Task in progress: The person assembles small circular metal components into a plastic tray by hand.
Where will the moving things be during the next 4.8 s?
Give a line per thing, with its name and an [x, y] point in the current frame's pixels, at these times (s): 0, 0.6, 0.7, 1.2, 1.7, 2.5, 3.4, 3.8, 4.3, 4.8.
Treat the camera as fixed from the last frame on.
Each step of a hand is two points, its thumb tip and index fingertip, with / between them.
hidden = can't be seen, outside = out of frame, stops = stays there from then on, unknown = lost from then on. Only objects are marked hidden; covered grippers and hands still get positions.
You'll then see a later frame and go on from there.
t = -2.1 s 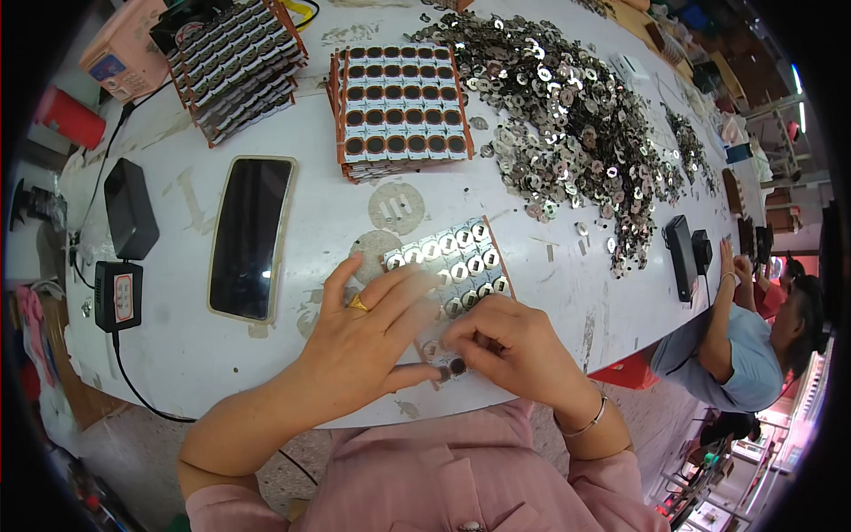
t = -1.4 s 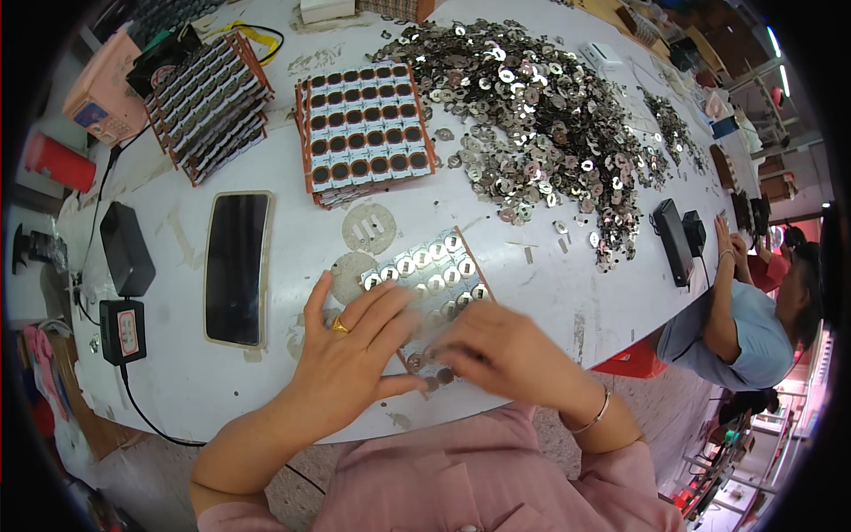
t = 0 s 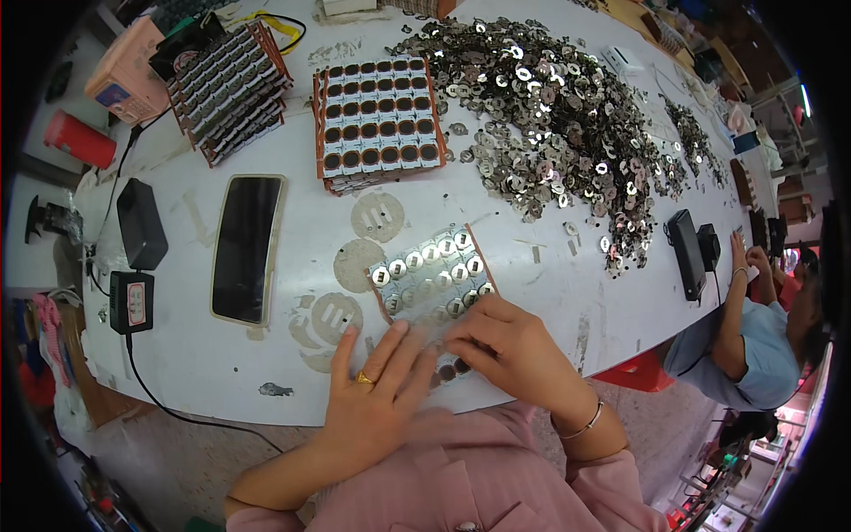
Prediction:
small silver metal disc: hidden hidden hidden [534, 215] [489, 310] [466, 339] [469, 337] hidden hidden hidden
small silver metal disc: hidden hidden hidden hidden hidden hidden hidden hidden [533, 241] [495, 317]
left hand: [443, 411]/[426, 358] [440, 398]/[438, 362] [440, 397]/[443, 362] [446, 394]/[452, 359] [451, 386]/[452, 351] [453, 388]/[454, 357] [451, 388]/[455, 357] [447, 387]/[457, 349] [443, 385]/[451, 345] [453, 380]/[461, 340]
right hand: [453, 344]/[455, 335] [474, 365]/[456, 350] [502, 323]/[496, 302] [540, 225]/[539, 201] [499, 310]/[494, 304] [482, 340]/[474, 332] [478, 345]/[483, 329] [535, 248]/[528, 228] [544, 251]/[544, 242] [502, 325]/[491, 306]

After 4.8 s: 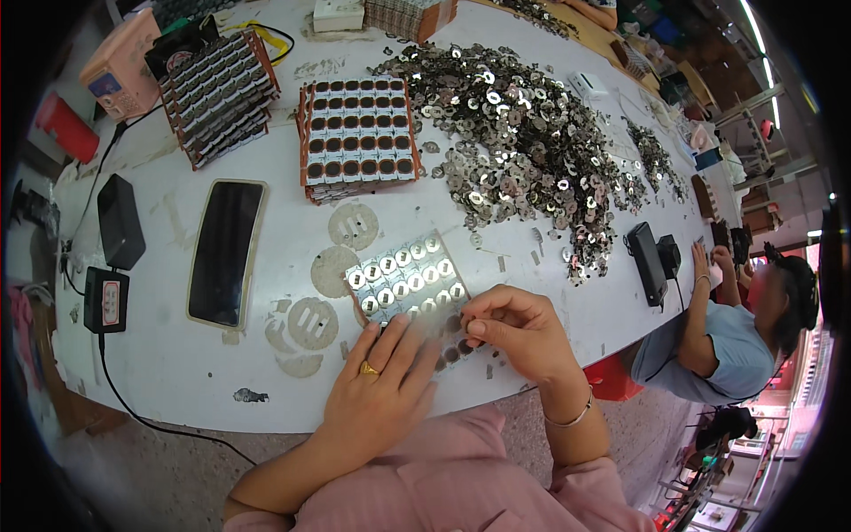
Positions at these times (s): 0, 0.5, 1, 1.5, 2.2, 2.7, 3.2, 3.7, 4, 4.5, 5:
small silver metal disc: [464, 321] [448, 328] [450, 330] hidden hidden hidden hidden hidden hidden hidden hidden
small silver metal disc: [476, 241] [476, 241] [476, 241] [476, 246] [445, 354] [450, 318] [457, 315] [468, 317] hidden hidden hidden
small silver metal disc: hidden hidden hidden hidden hidden hidden hidden hidden [550, 242] [471, 312] [411, 368]
left hand: [425, 385]/[431, 345] [425, 387]/[430, 348] [425, 390]/[429, 354] [423, 389]/[429, 351] [434, 362]/[437, 348] [438, 366]/[440, 330] [446, 368]/[447, 330] [443, 371]/[444, 332] [443, 371]/[446, 335] [439, 375]/[436, 324] [411, 393]/[395, 347]
right hand: [471, 328]/[460, 310] [462, 330]/[456, 315] [458, 334]/[460, 319] [488, 265]/[483, 242] [450, 369]/[447, 337] [464, 315]/[460, 305] [465, 314]/[465, 305] [474, 331]/[471, 317] [545, 246]/[544, 231] [473, 327]/[477, 292] [422, 371]/[418, 360]

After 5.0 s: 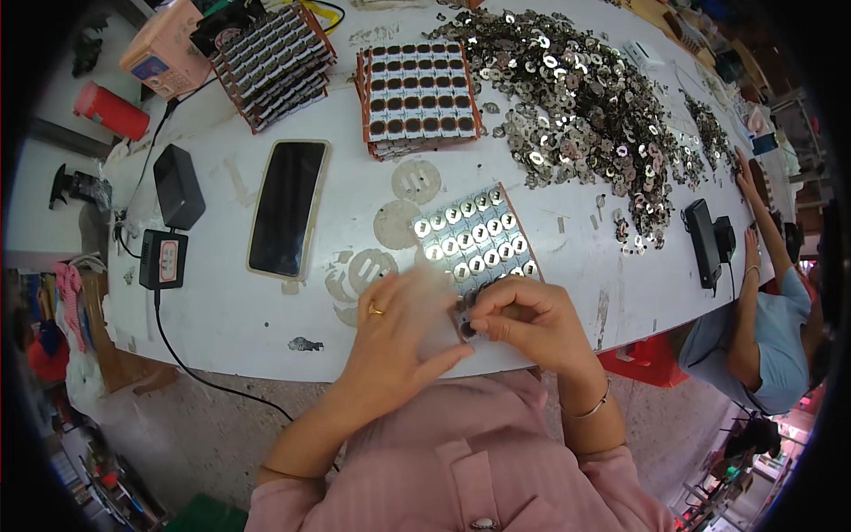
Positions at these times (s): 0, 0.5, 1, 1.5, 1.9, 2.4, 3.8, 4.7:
small silver metal disc: [467, 323] [466, 340] [469, 336] [469, 336] hidden hidden hidden hidden
small silver metal disc: hidden hidden hidden [551, 216] [487, 323] [478, 327] hidden hidden
small silver metal disc: hidden hidden hidden hidden hidden hidden [537, 212] [499, 291]
left hand: [464, 348]/[453, 300] [473, 357]/[456, 283] [472, 354]/[455, 290] [471, 354]/[456, 291] [465, 355]/[464, 337] [465, 355]/[467, 341] [461, 352]/[470, 335] [462, 350]/[473, 330]
right hand: [477, 326]/[474, 315] [477, 347]/[478, 336] [500, 318]/[495, 307] [554, 226]/[552, 210] [495, 329]/[488, 314] [486, 335]/[484, 323] [548, 224]/[546, 209] [523, 296]/[512, 282]

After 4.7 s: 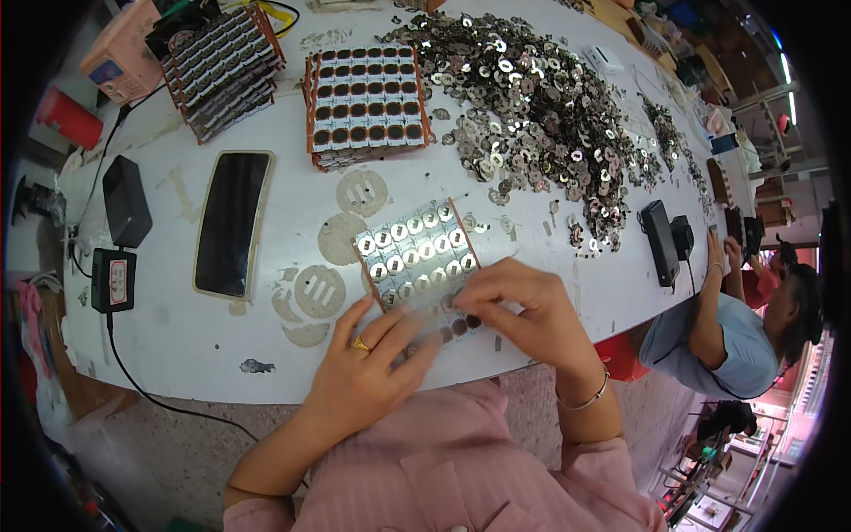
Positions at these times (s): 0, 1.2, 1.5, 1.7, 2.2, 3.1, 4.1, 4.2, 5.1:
small silver metal disc: [451, 305] [440, 337] hidden hidden hidden hidden hidden hidden hidden
small silver metal disc: hidden hidden hidden [471, 224] [453, 325] [451, 330] hidden hidden hidden
small silver metal disc: hidden hidden hidden hidden [479, 229] [479, 229] [458, 325] stops
left hand: [417, 364]/[427, 344] [416, 362]/[423, 347] [409, 364]/[430, 346] [409, 366]/[429, 345] [416, 357]/[433, 335] [417, 356]/[433, 341] [442, 353]/[440, 333] [443, 352]/[446, 338] [422, 353]/[443, 333]
right hand: [476, 308]/[464, 295] [458, 339]/[456, 324] [487, 241]/[472, 211] [482, 236]/[463, 211] [474, 326]/[461, 319] [468, 331]/[459, 314] [468, 335]/[459, 314] [474, 324]/[469, 313] [477, 326]/[472, 310]

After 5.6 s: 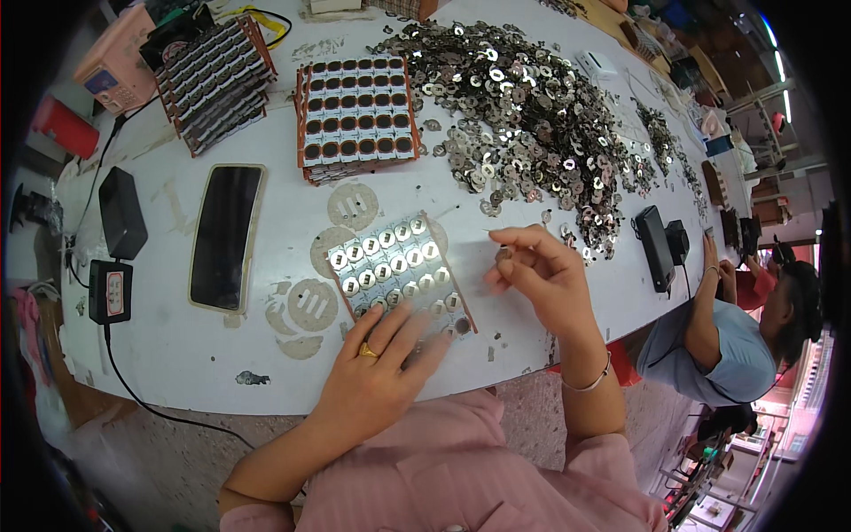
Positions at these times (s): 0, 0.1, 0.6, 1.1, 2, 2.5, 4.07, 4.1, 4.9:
orange-edged tray with silver discs: [399, 286] [398, 287] [397, 285] [402, 291] [395, 288] [397, 295] [190, 52] [195, 51] [208, 63]
orange-edged tray with dark circles: [356, 109] [356, 109] [356, 109] [356, 109] [356, 109] [352, 104] [404, 325] [406, 326] [437, 330]
small silver metal disc: [504, 257] [498, 278] [453, 327] [466, 326] [462, 321] [464, 326] hidden hidden hidden
left hand: [412, 364]/[436, 341] [411, 366]/[438, 342] [410, 364]/[438, 341] [420, 364]/[442, 337] [427, 398]/[431, 345] [402, 410]/[397, 355] [175, 95]/[173, 82] [180, 97]/[180, 85] [403, 390]/[413, 354]
right hand: [501, 264]/[492, 240] [494, 286]/[482, 264] [468, 331]/[460, 319] [472, 333]/[475, 321] [483, 338]/[480, 299] [422, 204]/[410, 156] [472, 372]/[457, 365] [472, 373]/[455, 366] [496, 210]/[489, 195]

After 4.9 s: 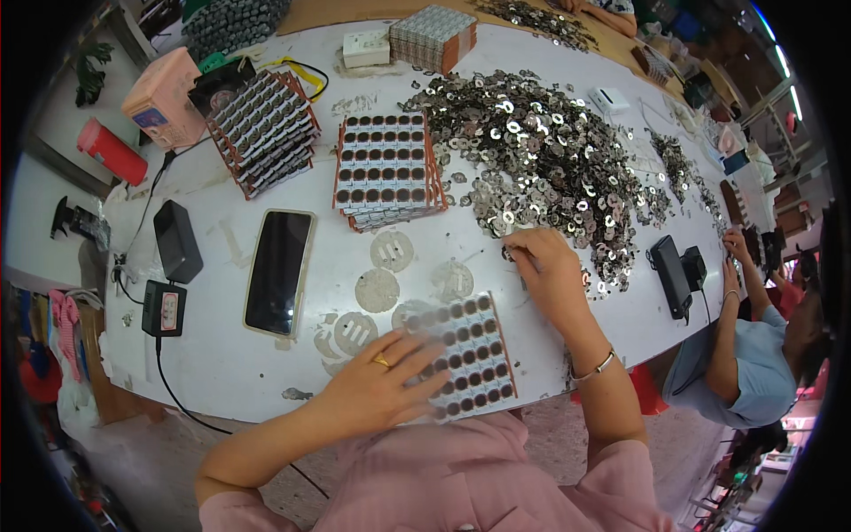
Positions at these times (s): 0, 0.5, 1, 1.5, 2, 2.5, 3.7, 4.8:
small silver metal disc: [508, 251] [486, 303] [438, 325] [434, 325] [432, 323] hidden hidden hidden
small silver metal disc: hidden hidden hidden hidden hidden [497, 271] [451, 335] hidden
left hand: [431, 410]/[441, 379] [455, 412]/[461, 375] [451, 404]/[460, 375] [449, 401]/[459, 377] [449, 407]/[456, 378] [454, 398]/[450, 359] stops
right hand: [517, 252]/[511, 238] [487, 308]/[484, 293] [455, 331]/[447, 320] [439, 332]/[436, 318] [458, 330]/[448, 307] [497, 278]/[490, 255] [461, 344]/[459, 326] [466, 333]/[458, 317]

